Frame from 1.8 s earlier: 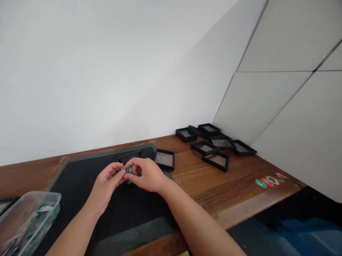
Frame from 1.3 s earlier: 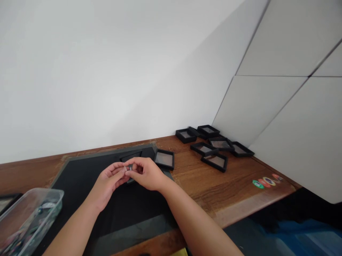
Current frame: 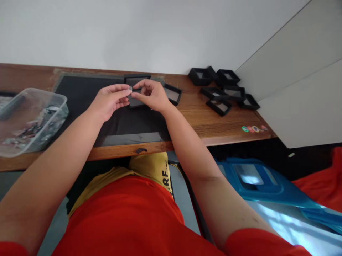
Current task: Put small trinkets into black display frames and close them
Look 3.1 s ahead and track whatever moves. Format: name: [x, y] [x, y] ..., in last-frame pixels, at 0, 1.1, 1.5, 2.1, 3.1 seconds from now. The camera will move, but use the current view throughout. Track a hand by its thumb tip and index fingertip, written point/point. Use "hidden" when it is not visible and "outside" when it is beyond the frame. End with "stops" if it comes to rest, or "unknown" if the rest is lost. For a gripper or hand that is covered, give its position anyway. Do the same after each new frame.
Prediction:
small clear strip with trinkets: [131, 90] [127, 88] [129, 89] [132, 91] [135, 97]
left hand: [132, 92]/[128, 89] [129, 90]/[125, 85] [131, 91]/[128, 86] [136, 93]/[130, 91] [139, 97]/[138, 97]
right hand: [129, 95]/[134, 91] [153, 76]/[153, 88] [166, 67]/[158, 85] [143, 80]/[151, 97] [175, 92]/[171, 116]

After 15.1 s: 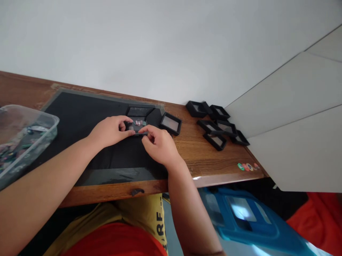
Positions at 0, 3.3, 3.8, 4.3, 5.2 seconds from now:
small clear strip with trinkets: hidden hidden [119, 114] [135, 122] [131, 123]
right hand: [145, 138]/[139, 136] [168, 118]/[157, 136] [139, 134]/[137, 123] [134, 132]/[133, 124] [139, 134]/[142, 131]

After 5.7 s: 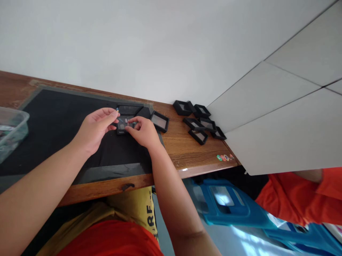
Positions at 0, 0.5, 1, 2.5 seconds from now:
left hand: [125, 113]/[116, 114] [124, 111]/[116, 114] [122, 110]/[113, 112] [118, 106]/[118, 114]
right hand: [125, 128]/[127, 125] [125, 130]/[126, 126] [127, 128]/[127, 128] [128, 134]/[128, 128]

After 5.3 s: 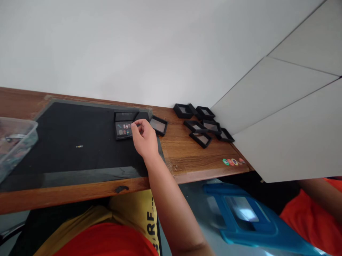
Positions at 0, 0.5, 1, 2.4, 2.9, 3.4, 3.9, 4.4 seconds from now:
small clear strip with trinkets: hidden hidden hidden [119, 124] [132, 126] [134, 126] [125, 125] [126, 128]
right hand: [131, 125]/[132, 127] [130, 125]/[131, 130] [126, 125]/[127, 128] [120, 126]/[116, 125] [135, 125]/[133, 125] [137, 125]/[136, 123] [136, 126]/[132, 125] [135, 130]/[131, 132]

